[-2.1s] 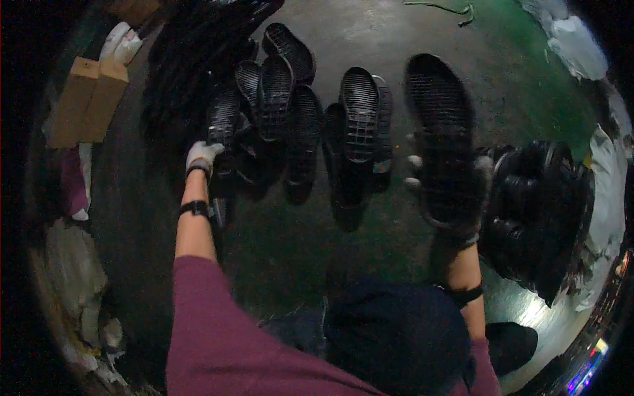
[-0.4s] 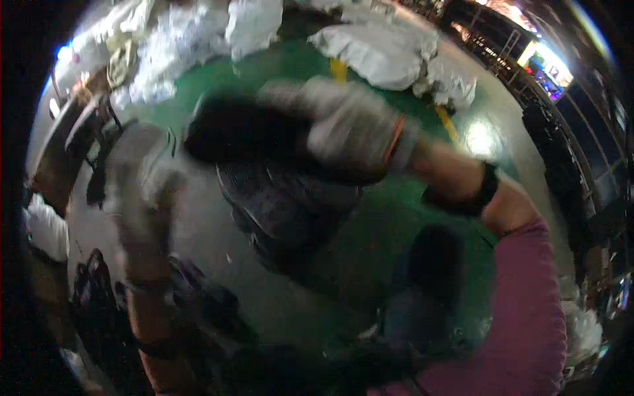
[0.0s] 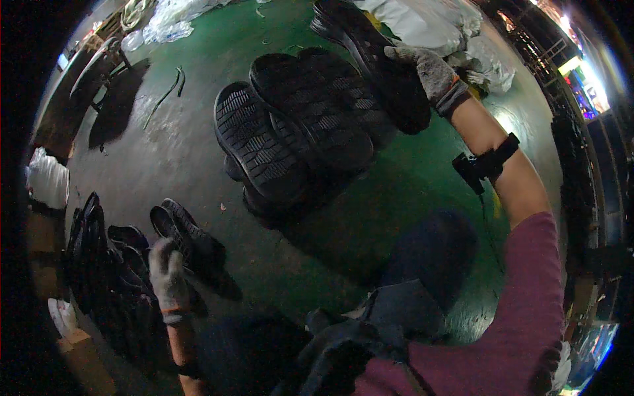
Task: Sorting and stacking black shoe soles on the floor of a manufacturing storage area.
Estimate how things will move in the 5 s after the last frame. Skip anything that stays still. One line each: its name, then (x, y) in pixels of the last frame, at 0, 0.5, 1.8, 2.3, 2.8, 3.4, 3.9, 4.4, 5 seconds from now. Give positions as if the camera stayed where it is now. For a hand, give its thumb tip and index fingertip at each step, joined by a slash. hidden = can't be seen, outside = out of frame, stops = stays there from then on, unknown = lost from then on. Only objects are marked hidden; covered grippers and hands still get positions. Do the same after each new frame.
black shoe sole: (374, 65) (367, 75) (281, 111) (281, 111) (281, 111) (281, 111) (281, 111) hidden hidden
black shoe sole: hidden hidden (122, 322) (162, 255) (164, 244) (118, 250) (144, 223) (164, 167) (141, 141)
black shoe sole: hidden hidden hidden hidden hidden (132, 258) (155, 211) hidden hidden
left hand: (174, 255)/(169, 242) (188, 313)/(185, 311) (135, 340)/(128, 340) (138, 317)/(136, 318) (137, 359)/(139, 356) (154, 284)/(148, 275) (170, 238)/(181, 224) (178, 206)/(157, 167) (82, 120)/(100, 108)
right hand: (388, 48)/(371, 44) (389, 72)/(379, 60) (177, 300)/(166, 287) (195, 258)/(193, 252) (199, 216)/(187, 238) (144, 210)/(144, 214) (174, 226)/(176, 189) (297, 154)/(296, 192) (245, 77)/(257, 91)

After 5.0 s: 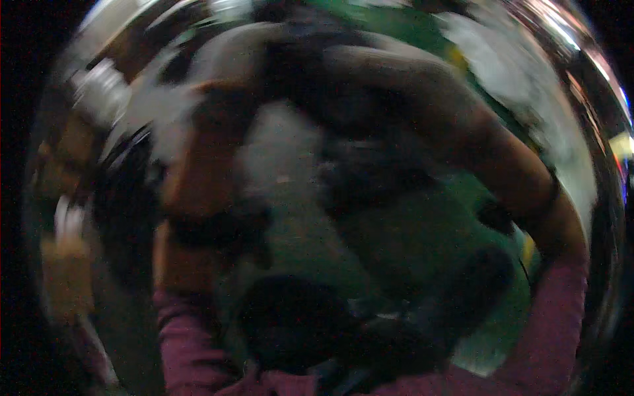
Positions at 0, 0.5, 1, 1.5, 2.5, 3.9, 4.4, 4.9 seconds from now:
black shoe sole: (317, 69) (364, 114) (360, 115) (388, 112) stops
black shoe sole: (235, 180) (235, 180) (235, 180) (235, 180) (252, 182) (218, 166) (188, 125) (155, 74)
left hand: (215, 29)/(237, 28) (336, 97)/(331, 90) (350, 100)/(345, 99) (188, 212)/(187, 210) (153, 221)/(155, 228) (205, 176)/(223, 167) (174, 129)/(200, 123) (134, 103)/(154, 98)
right hand: (381, 66)/(380, 82) (483, 106)/(479, 103) (474, 114)/(463, 103) (516, 127)/(493, 113) (269, 189)/(285, 183) (212, 192)/(227, 165) (191, 169)/(217, 128) (134, 126)/(138, 109)

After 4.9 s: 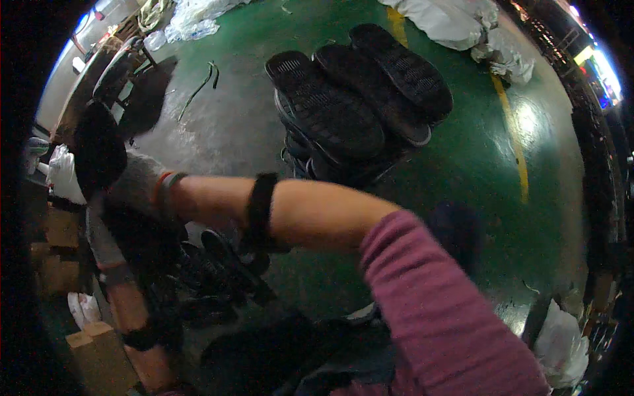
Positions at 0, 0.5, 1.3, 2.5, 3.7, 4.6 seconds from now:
black shoe sole: (103, 158) (256, 169) (211, 194) (184, 212) stops
black shoe sole: (177, 258) (177, 258) (177, 258) (170, 234) (149, 211) (215, 185)
black shoe sole: hidden hidden (97, 250) (106, 243) (137, 234) hidden
left hand: (95, 194)/(111, 181) (185, 268)/(182, 261) (103, 275)/(98, 272) (94, 257)/(95, 254) (137, 238)/(137, 233) (99, 235)/(97, 231)
right hand: (104, 215)/(101, 198) (255, 198)/(258, 189) (199, 202)/(209, 187) (150, 237)/(151, 245) (134, 227)/(143, 219) (204, 192)/(216, 181)

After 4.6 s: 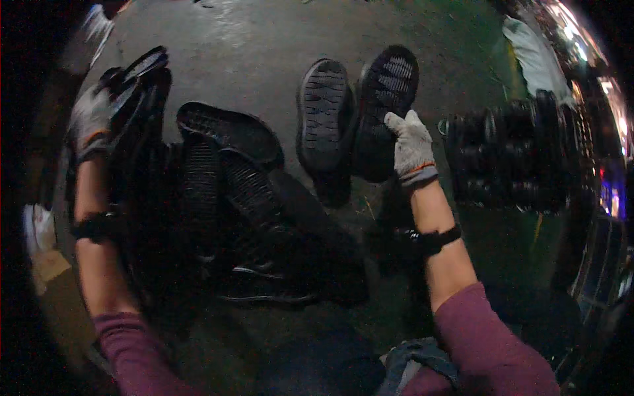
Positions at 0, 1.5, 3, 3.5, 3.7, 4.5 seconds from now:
black shoe sole: (384, 111) (441, 141) stops
black shoe sole: hidden (357, 139) (420, 126) (453, 139) stops
black shoe sole: hidden hidden (96, 161) (261, 112) (387, 169) (382, 178)
black shoe sole: hidden hidden hidden (104, 160) (104, 160) (115, 139)
left hand: (107, 88)/(105, 80) (109, 154)/(97, 137) (113, 183)/(103, 170) (262, 145)/(234, 124) (259, 195)/(225, 175) (84, 160)/(80, 150)
right hand: (390, 116)/(399, 110) (420, 121)/(314, 114) (433, 131)/(446, 132) (402, 124)/(361, 107) (432, 154)/(350, 156) (428, 161)/(355, 170)

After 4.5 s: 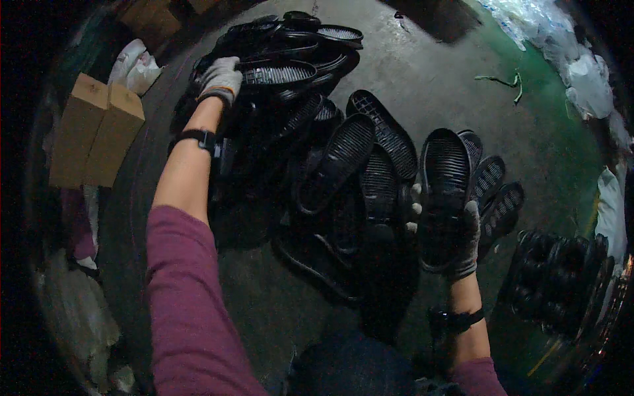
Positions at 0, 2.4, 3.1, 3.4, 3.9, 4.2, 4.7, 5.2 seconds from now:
black shoe sole: (444, 198) (501, 197) (486, 188) stops
black shoe sole: hidden hidden (269, 87) (245, 87) (369, 159) (382, 170) (450, 171) (424, 206)
black shoe sole: hidden hidden hidden hidden (294, 128) (294, 128) (293, 124) (299, 153)
left hand: (234, 68)/(233, 59) (332, 107)/(330, 93) (222, 85)/(219, 59) (201, 85)/(185, 80) (335, 207)/(328, 190) (247, 140)/(242, 135) (271, 152)/(269, 138) (283, 165)/(263, 149)
right hand: (476, 199)/(429, 186) (502, 201)/(504, 192) (456, 186)/(469, 164) (386, 201)/(388, 172) (377, 178)/(376, 145) (392, 187)/(388, 170) (466, 211)/(445, 180) (459, 199)/(409, 190)

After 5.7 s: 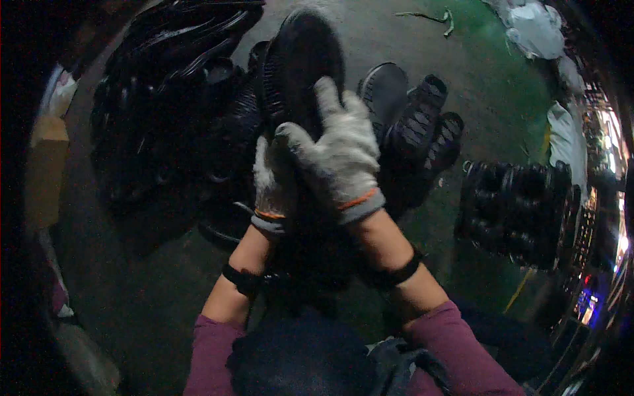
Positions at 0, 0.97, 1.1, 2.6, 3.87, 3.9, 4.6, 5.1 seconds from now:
black shoe sole: (307, 89) (449, 141) (468, 147) (448, 144) stops
black shoe sole: hidden hidden hidden (296, 173) (315, 167) (315, 167) (332, 149) (306, 86)
black shoe sole: hidden hidden hidden hidden (138, 132) (136, 132) (153, 153) (266, 85)
left hand: (277, 138)/(283, 129) (357, 99)/(367, 77) (312, 116)/(319, 97) (112, 161)/(106, 161) (128, 161)/(120, 152) (126, 164)/(117, 154) (148, 178)/(137, 160) (267, 133)/(284, 127)
right hand: (289, 128)/(330, 83) (462, 152)/(467, 140) (477, 154)/(476, 148) (312, 170)/(300, 166) (352, 132)/(293, 153) (352, 131)/(292, 153) (377, 116)/(320, 131) (281, 126)/(329, 78)

